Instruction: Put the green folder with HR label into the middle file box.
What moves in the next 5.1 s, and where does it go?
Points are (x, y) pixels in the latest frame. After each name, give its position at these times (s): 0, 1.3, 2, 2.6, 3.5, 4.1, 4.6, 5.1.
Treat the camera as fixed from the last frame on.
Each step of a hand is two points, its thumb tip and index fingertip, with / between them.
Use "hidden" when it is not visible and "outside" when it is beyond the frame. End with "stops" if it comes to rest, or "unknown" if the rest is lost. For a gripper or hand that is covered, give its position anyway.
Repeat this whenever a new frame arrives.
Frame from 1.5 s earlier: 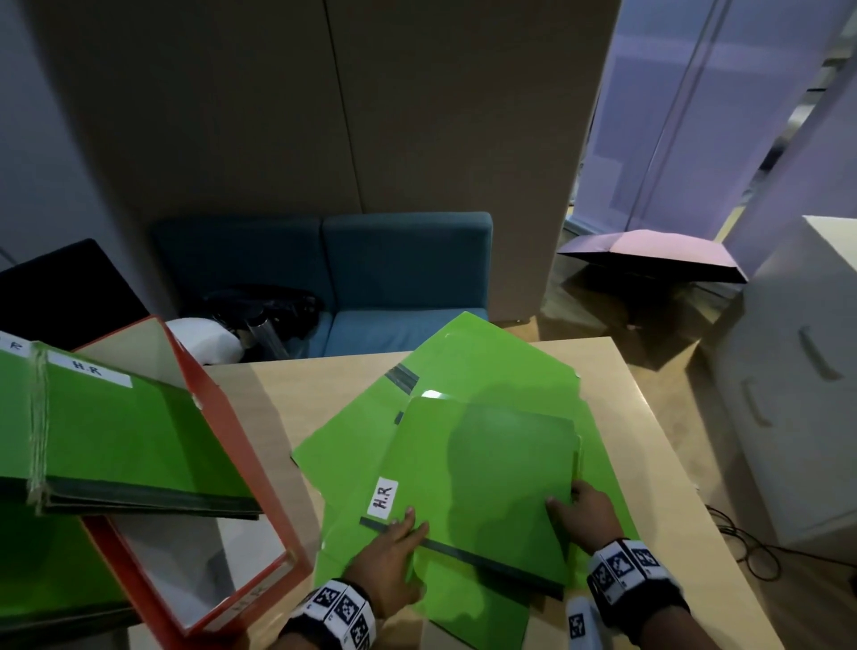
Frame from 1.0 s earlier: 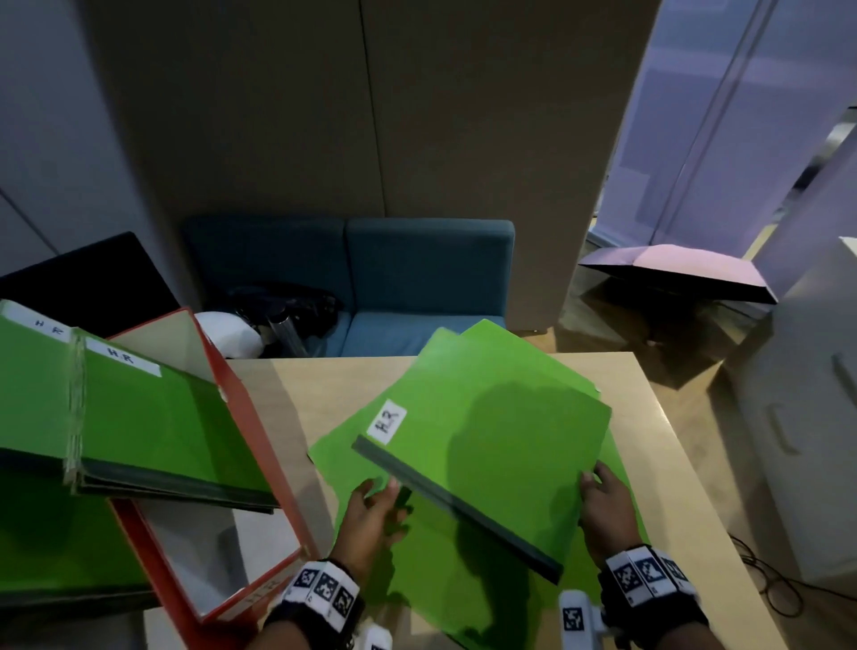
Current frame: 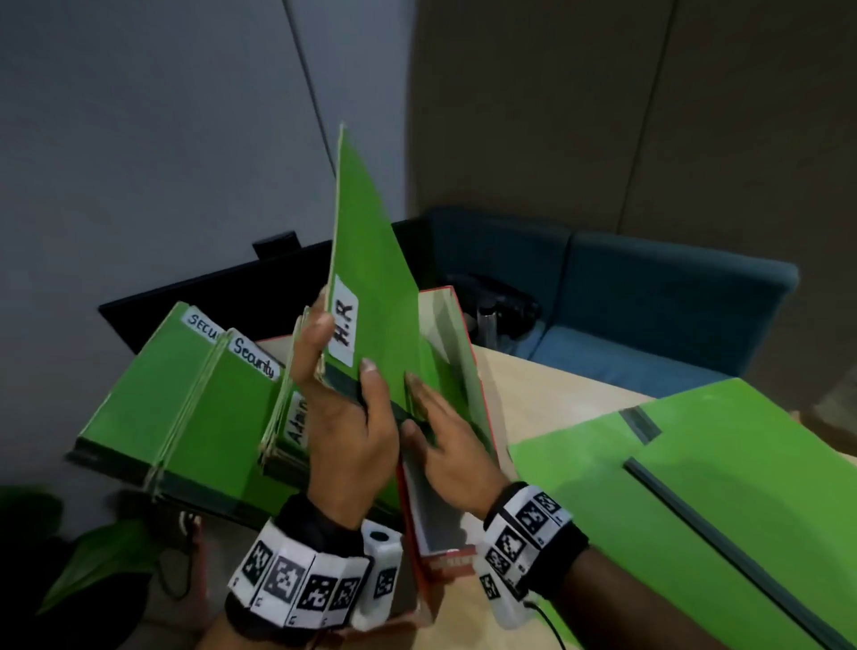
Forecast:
green H.R folder with label by the dark spine: (375, 295) (423, 371) (423, 373) (423, 373) (423, 373) (423, 373) hidden hidden
green folder with red H.R label and long blank sticker: (730, 543) (730, 543) (739, 560) (798, 563) (765, 530) (600, 403) (348, 300) (403, 364)
left hand: (363, 360)/(326, 311) (484, 430)/(478, 372) (564, 562)/(553, 519) (625, 510)/(619, 468) (658, 452)/(634, 466) (520, 376)/(525, 350) (343, 359)/(280, 297) (395, 422)/(364, 359)
right hand: (401, 420)/(407, 373) (474, 468)/(456, 468) outside outside/(724, 602) outside (690, 389)/(717, 354) (384, 424)/(383, 351) (405, 435)/(420, 408)

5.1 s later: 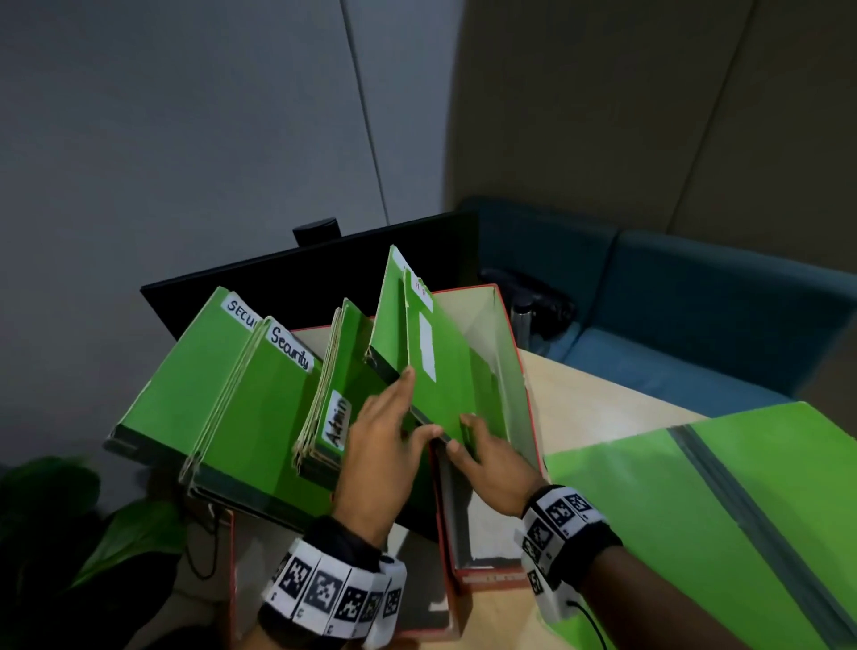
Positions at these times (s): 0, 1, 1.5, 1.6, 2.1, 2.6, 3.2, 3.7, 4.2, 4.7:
green folder with red H.R label and long blank sticker: (449, 369) (479, 388) (479, 388) (479, 388) (479, 388) (479, 388) (479, 388) (479, 388) hidden hidden
green folder with black H.R corner label: (750, 516) (750, 516) (757, 532) (769, 532) (745, 532) outside (799, 456) (782, 420) (592, 297) (415, 313)
left hand: (440, 431)/(410, 361) (636, 529)/(661, 524) (662, 648)/(659, 611) outside outside (805, 504)/(817, 508) (693, 491)/(604, 453) (687, 428)/(669, 417) (570, 377)/(531, 393) (422, 394)/(406, 409)
right hand: (446, 443)/(460, 414) (691, 542)/(672, 525) outside outside (847, 623)/outside outside outside outside (671, 425)/(709, 382) (441, 454)/(451, 393)

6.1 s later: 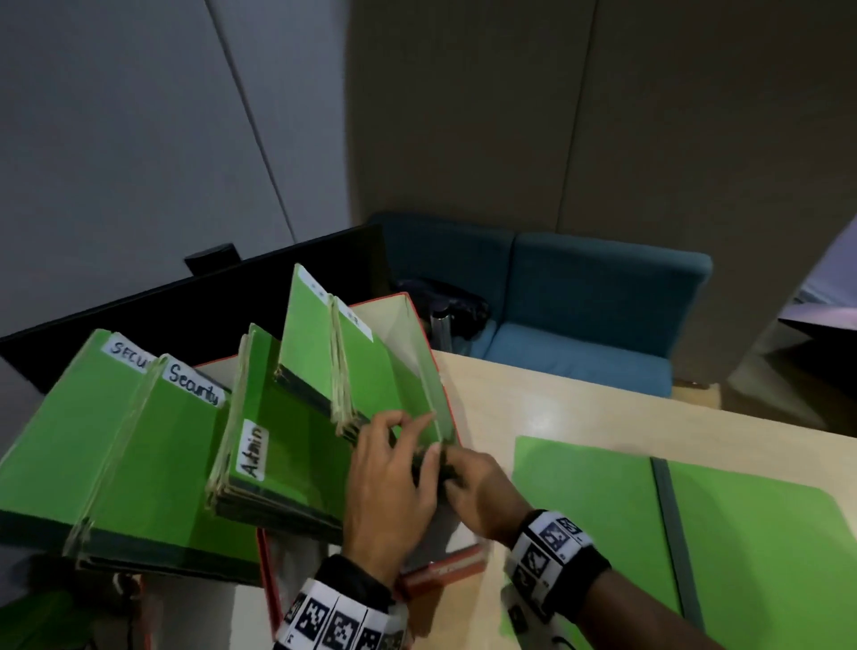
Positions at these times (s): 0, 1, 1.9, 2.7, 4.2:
green folder with red H.R label and short blank sticker: (676, 550) (725, 575) outside (808, 601) (345, 249)
left hand: (435, 448)/(427, 415) (547, 572)/(509, 556) (761, 567)/(759, 576) (715, 599)/(709, 593) (373, 346)/(370, 347)
right hand: (446, 481)/(419, 457) (735, 649)/(708, 582) outside/(845, 546) outside (392, 419)/(370, 359)

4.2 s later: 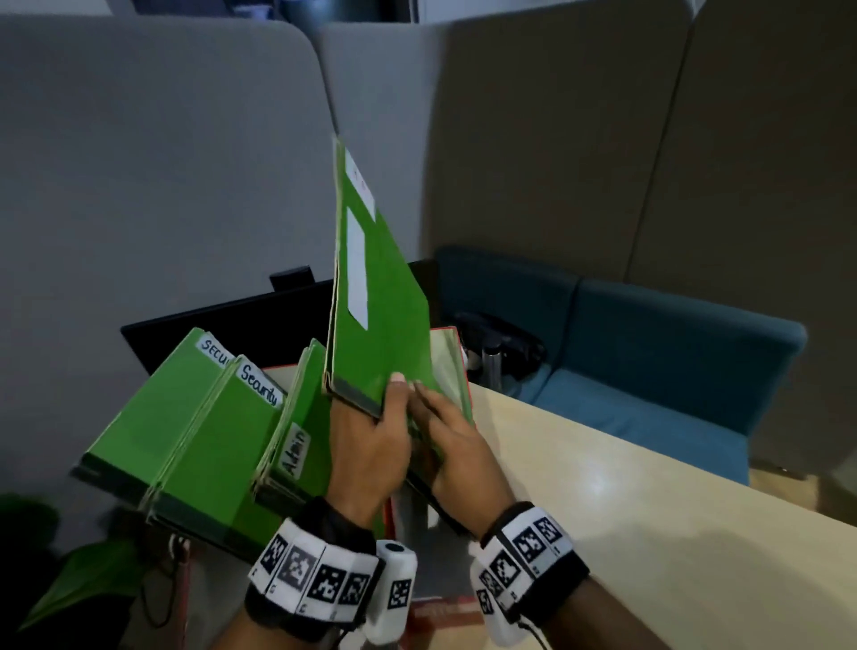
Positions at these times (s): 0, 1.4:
green folder with red H.R label and short blank sticker: (379, 295) (416, 405)
left hand: (402, 376)/(402, 376) (395, 444)/(383, 413)
right hand: (415, 445)/(402, 387) (404, 478)/(421, 437)

